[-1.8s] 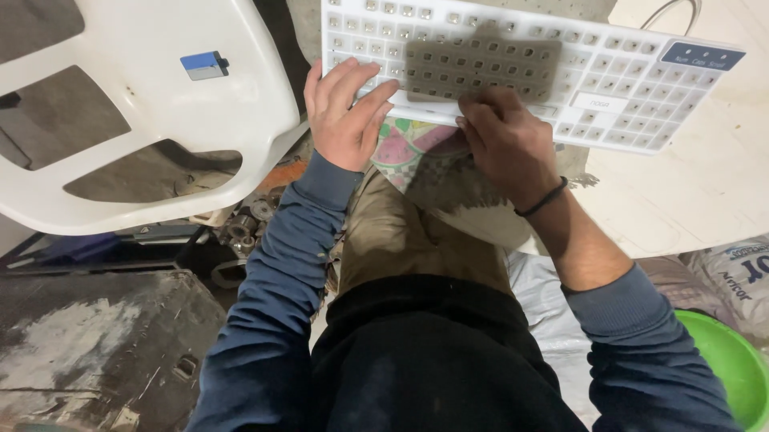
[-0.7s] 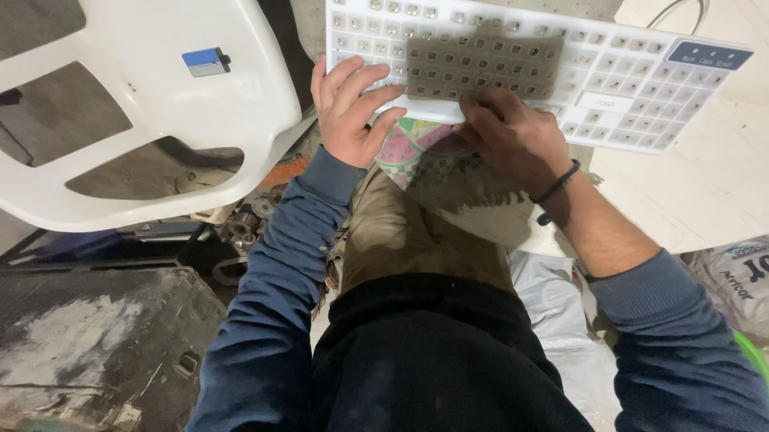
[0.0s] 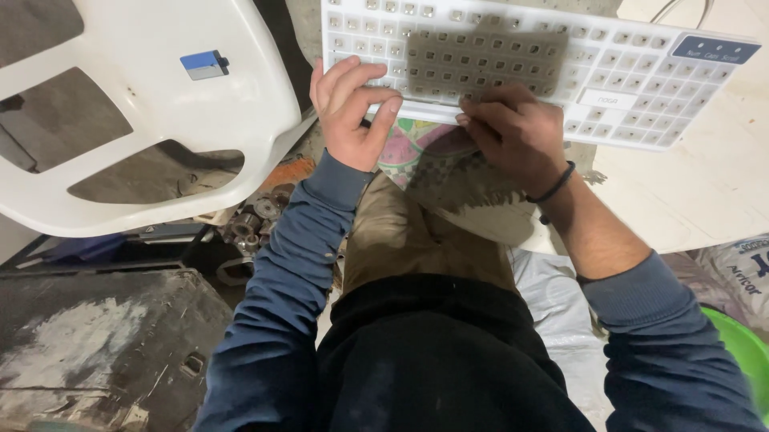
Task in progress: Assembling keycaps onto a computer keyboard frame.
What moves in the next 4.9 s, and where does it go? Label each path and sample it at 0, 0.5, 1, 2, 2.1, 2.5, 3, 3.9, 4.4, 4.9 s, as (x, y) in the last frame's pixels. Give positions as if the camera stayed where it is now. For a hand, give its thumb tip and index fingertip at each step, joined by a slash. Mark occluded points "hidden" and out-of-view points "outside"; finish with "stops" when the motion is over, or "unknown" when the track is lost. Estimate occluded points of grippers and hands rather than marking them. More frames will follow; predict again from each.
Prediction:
long white spacebar keycap: (431, 107) (433, 106) (435, 101) (439, 88) (441, 86) (451, 69) (450, 58) (456, 70) (463, 69) (459, 59)
left hand: (397, 102)/(394, 102) (403, 96)/(391, 99) (405, 89)/(394, 87) (407, 71)/(401, 38) (409, 70)/(396, 37) (432, 74)/outside (434, 62)/outside (423, 85)/(359, 15) (423, 76)/(363, 0) (426, 59)/outside
right hand: (463, 116)/(469, 107) (460, 107)/(470, 107) (466, 98)/(474, 100) (469, 85)/(486, 84) (468, 87)/(489, 82) (471, 77)/(501, 72) (469, 68)/(501, 65) (496, 99)/(502, 75) (503, 101)/(520, 83) (501, 98)/(515, 82)

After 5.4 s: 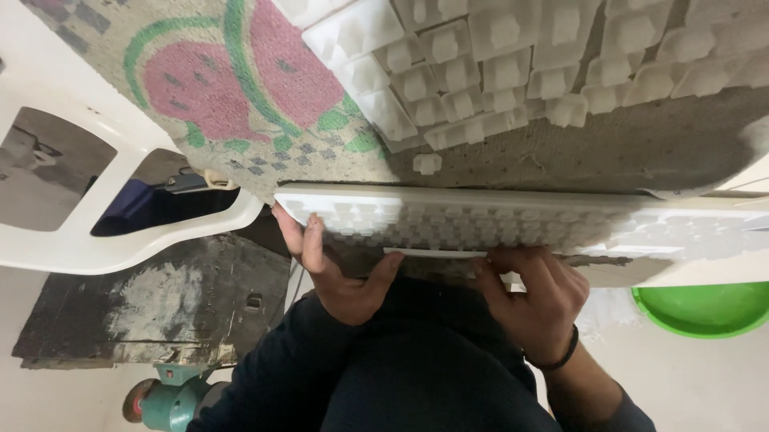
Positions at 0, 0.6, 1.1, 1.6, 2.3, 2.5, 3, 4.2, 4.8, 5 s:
long white spacebar keycap: (436, 253) (431, 246) (432, 244) (427, 260) (426, 257) (426, 259) (428, 254) (417, 267) (426, 280) (421, 273)
left hand: (396, 251)/(314, 220) (398, 243)/(314, 212) (398, 240)/(310, 197) (393, 244)/(303, 208) (375, 253)/(389, 256) (387, 263)/(387, 262) (377, 259)/(385, 263) (373, 262)/(375, 272) (376, 285)/(380, 289) (372, 275)/(369, 274)
right hand: (480, 259)/(496, 257) (479, 253)/(487, 248) (466, 244)/(497, 249) (460, 256)/(485, 257) (474, 261)/(466, 260) (475, 264)/(467, 263) (477, 257)/(471, 257) (454, 263)/(459, 270) (466, 273)/(476, 283) (466, 270)/(474, 282)

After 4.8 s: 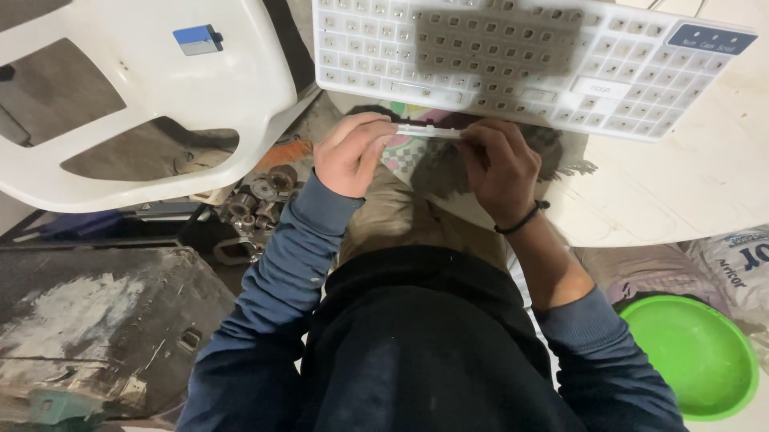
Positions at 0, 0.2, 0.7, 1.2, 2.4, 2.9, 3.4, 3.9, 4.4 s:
long white spacebar keycap: (428, 131) (424, 126) (425, 121) (409, 148) (418, 170) (411, 111) (407, 105) stops
left hand: (383, 137)/(389, 126) (381, 131)/(382, 117) (385, 136)/(375, 109) (353, 162)/(346, 134) (383, 174)/(381, 159) (377, 110)/(371, 96) (377, 104)/(370, 98) (378, 100)/(361, 104) (381, 103)/(366, 103)
right hand: (459, 140)/(469, 134) (459, 138)/(467, 132) (465, 130)/(470, 131) (457, 150)/(484, 139) (457, 176)/(461, 168) (454, 127)/(463, 120) (442, 120)/(445, 104) stops

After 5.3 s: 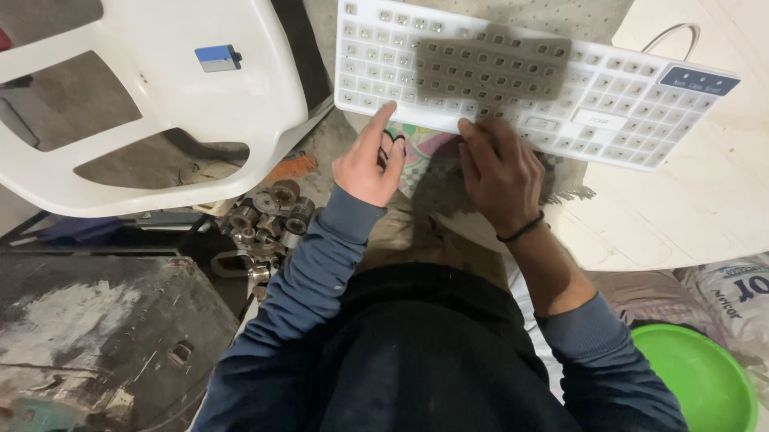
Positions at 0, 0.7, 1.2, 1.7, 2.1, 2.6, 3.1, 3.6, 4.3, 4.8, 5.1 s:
long white spacebar keycap: (429, 118) (437, 122) (436, 122) (441, 121) (441, 118) (438, 116) (438, 115) (442, 123) (439, 130) (428, 152) (423, 178)
left hand: (398, 141)/(388, 102) (402, 159)/(389, 116) (408, 157)/(388, 115) (419, 165)/(394, 110) (407, 151)/(393, 110) (406, 145)/(392, 107) (401, 129)/(394, 108) (404, 104)/(395, 114) (409, 105)/(400, 110) (402, 142)/(397, 144) (394, 179)/(393, 169)
right hand: (463, 144)/(464, 126) (453, 187)/(471, 147) (451, 181)/(468, 147) (442, 182)/(467, 136) (460, 181)/(469, 148) (472, 174)/(482, 141) (471, 165)/(476, 140) (465, 146)/(483, 129) (479, 127)/(484, 128) (447, 178)/(461, 157) (429, 185)/(450, 151)

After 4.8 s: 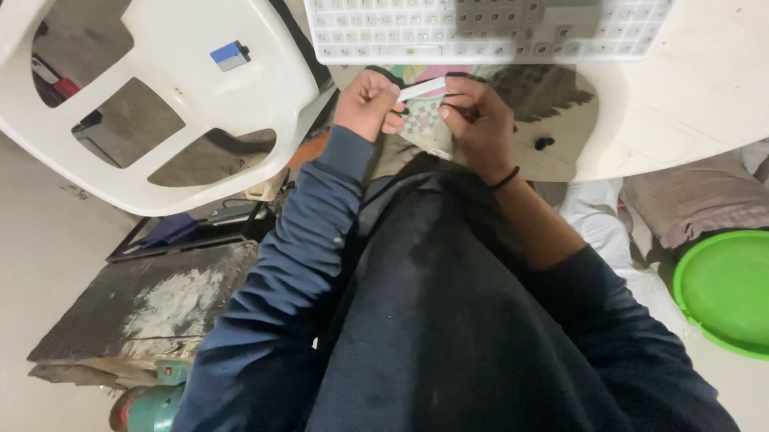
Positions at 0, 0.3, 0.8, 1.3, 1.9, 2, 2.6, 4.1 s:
long white spacebar keycap: (421, 89) (416, 115) (412, 110) (392, 110) (412, 216) (407, 224) (380, 232) hidden
left hand: (394, 87)/(391, 92) (388, 123)/(386, 114) (387, 109)/(395, 95) (377, 103)/(382, 104) (394, 230)/(392, 221) (390, 238)/(385, 230) (341, 240)/(326, 249) outside
right hand: (443, 110)/(452, 84) (426, 122)/(436, 80) (274, 186)/(231, 142) (265, 278)/(216, 328) (442, 218)/(447, 171) (434, 225)/(434, 185) (391, 240)/(389, 205) (186, 291)/(139, 323)

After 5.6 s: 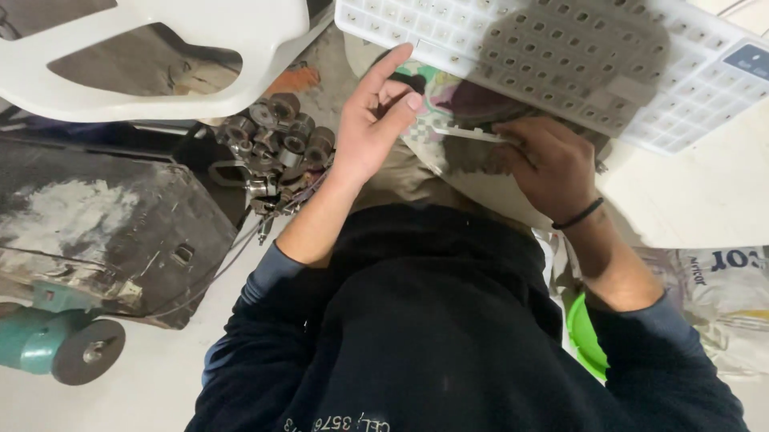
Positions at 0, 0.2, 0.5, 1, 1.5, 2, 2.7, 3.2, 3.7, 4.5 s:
long white spacebar keycap: (475, 134) (479, 139) (479, 138) (444, 138) (438, 122) (433, 119) (455, 70) (453, 48) stops
left hand: (416, 103)/(406, 49) (424, 102)/(410, 46) (408, 85)/(409, 48) (414, 90)/(412, 43) (406, 90)/(397, 39) (402, 65)/(405, 31) (406, 64)/(411, 41) (410, 45)/(405, 23) (420, 36)/(413, 20) (422, 40)/(415, 26)
right hand: (502, 147)/(500, 128) (505, 149)/(505, 129) (505, 149)/(505, 128) (460, 146)/(466, 132) (459, 128)/(473, 124) (462, 127)/(466, 112) (485, 92)/(494, 69) (500, 76)/(512, 62) (502, 73)/(516, 62) (495, 78)/(511, 61)

